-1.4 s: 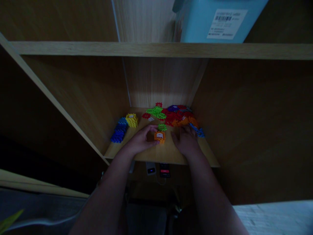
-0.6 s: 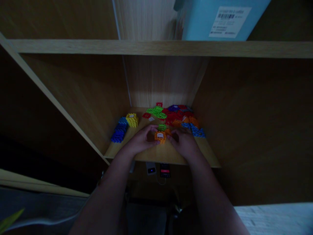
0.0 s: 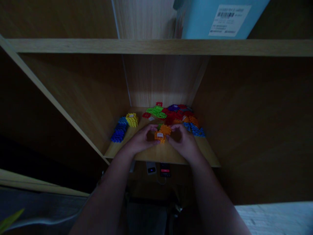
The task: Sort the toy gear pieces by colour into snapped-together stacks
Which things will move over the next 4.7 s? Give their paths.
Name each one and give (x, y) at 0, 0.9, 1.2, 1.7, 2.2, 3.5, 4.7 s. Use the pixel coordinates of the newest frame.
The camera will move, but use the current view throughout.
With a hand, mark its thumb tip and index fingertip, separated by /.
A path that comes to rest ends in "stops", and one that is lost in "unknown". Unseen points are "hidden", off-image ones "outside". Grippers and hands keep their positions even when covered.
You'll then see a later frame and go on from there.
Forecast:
orange square gear piece: (165, 130) (160, 135) stops
right hand: (168, 136)/(171, 130) (164, 140)/(166, 133) (165, 140)/(165, 132) (164, 142)/(165, 131) stops

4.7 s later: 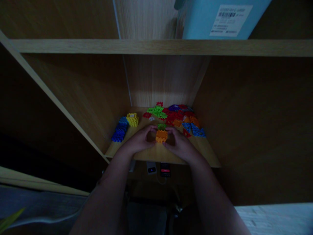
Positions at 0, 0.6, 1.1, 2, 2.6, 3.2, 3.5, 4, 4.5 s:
orange square gear piece: (178, 123) (178, 123) (178, 123) (178, 123) (174, 127) (172, 129) (165, 130) (162, 133) (162, 134)
left hand: (157, 142)/(160, 129) (154, 141)/(159, 130) (149, 135)/(157, 131) (149, 133)/(155, 130) (149, 133)/(155, 130) (148, 132)/(155, 129) (149, 133)/(155, 128) (160, 142)/(160, 127) (160, 141)/(160, 128)
right hand: (164, 142)/(165, 130) (165, 142)/(165, 129) (164, 143)/(164, 130) (171, 134)/(176, 127) (176, 135)/(176, 131) (173, 133)/(175, 129) (167, 135)/(172, 129) (166, 138)/(170, 131) (166, 139)/(169, 131)

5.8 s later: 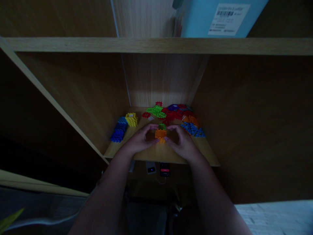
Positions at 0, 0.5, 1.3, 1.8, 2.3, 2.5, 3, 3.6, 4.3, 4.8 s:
orange square gear piece: (192, 121) (190, 119) (178, 111) (155, 120) (158, 126) (161, 126) (164, 127) (161, 132) stops
orange square gear piece: hidden hidden (177, 110) (152, 120) (152, 125) (151, 126) (141, 118) (149, 123) stops
left hand: (159, 140)/(160, 128) (160, 141)/(160, 128) (151, 122)/(153, 122) (154, 122)/(155, 118) (157, 125)/(157, 124) (155, 122)/(156, 120) (144, 123)/(150, 123) (160, 144)/(159, 127) (161, 141)/(159, 129) (156, 130)/(158, 127)
right hand: (166, 137)/(168, 129) (182, 124)/(187, 120) (177, 125)/(174, 115) (158, 134)/(151, 132) (162, 135)/(162, 131) (164, 133)/(168, 131) (167, 133)/(171, 131) (164, 138)/(168, 134) stops

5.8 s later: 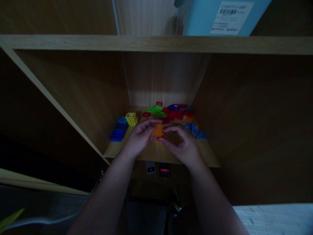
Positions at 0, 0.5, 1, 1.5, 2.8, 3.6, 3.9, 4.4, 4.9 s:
orange square gear piece: (157, 131) (160, 129) (165, 127) (162, 131) stops
bunch of blue triangle gear pieces: (192, 129) (192, 129) (192, 129) (192, 129) (192, 129) (192, 129) (186, 127) (184, 126) (182, 125)
left hand: (158, 124)/(161, 123) (158, 124)/(160, 122) (157, 127)/(153, 118) (162, 142)/(160, 124) (161, 140)/(159, 125) stops
right hand: (161, 139)/(165, 133) (162, 136)/(167, 128) (168, 133)/(177, 129) (166, 137)/(172, 130) (165, 138)/(169, 132) (168, 135)/(170, 131) (180, 128)/(182, 125) (177, 129)/(180, 123) (184, 130)/(188, 127)

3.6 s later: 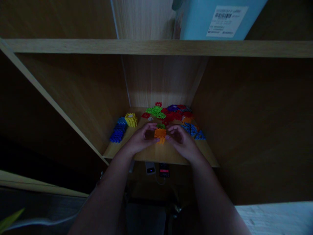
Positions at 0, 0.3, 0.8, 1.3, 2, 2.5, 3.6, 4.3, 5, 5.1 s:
orange gear piece with white window: hidden hidden hidden hidden hidden hidden hidden (178, 125) (156, 129) (156, 129)
bunch of blue triangle gear pieces: (190, 129) (185, 128) (182, 126) (181, 126) (175, 128) (173, 130) stops
left hand: (160, 140)/(158, 125) (160, 140)/(158, 125) (161, 140)/(158, 125) (160, 140)/(158, 125) (160, 140)/(158, 126) (160, 140)/(158, 126) (160, 140)/(158, 126) (153, 127)/(153, 124) (153, 131)/(152, 133) (153, 130)/(152, 133)
right hand: (167, 136)/(169, 132) (179, 128)/(181, 126) (176, 130)/(179, 124) (183, 131)/(187, 128) (184, 131)/(181, 130) (181, 131)/(182, 130) (182, 131)/(180, 133) (179, 126)/(183, 122) (156, 137)/(158, 126) (157, 136)/(158, 127)

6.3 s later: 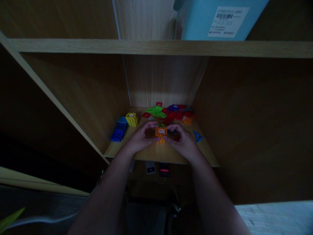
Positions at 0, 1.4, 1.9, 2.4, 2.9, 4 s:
orange square gear piece: (187, 120) (187, 120) (187, 120) (186, 123) (185, 126) (156, 124)
left hand: (160, 139)/(158, 124) (160, 139)/(158, 124) (158, 129)/(157, 123) unknown
right hand: (165, 137)/(167, 130) (164, 138)/(166, 130) (188, 128)/(189, 123) (184, 129)/(185, 124) (185, 130)/(183, 127) (161, 134)/(156, 133)

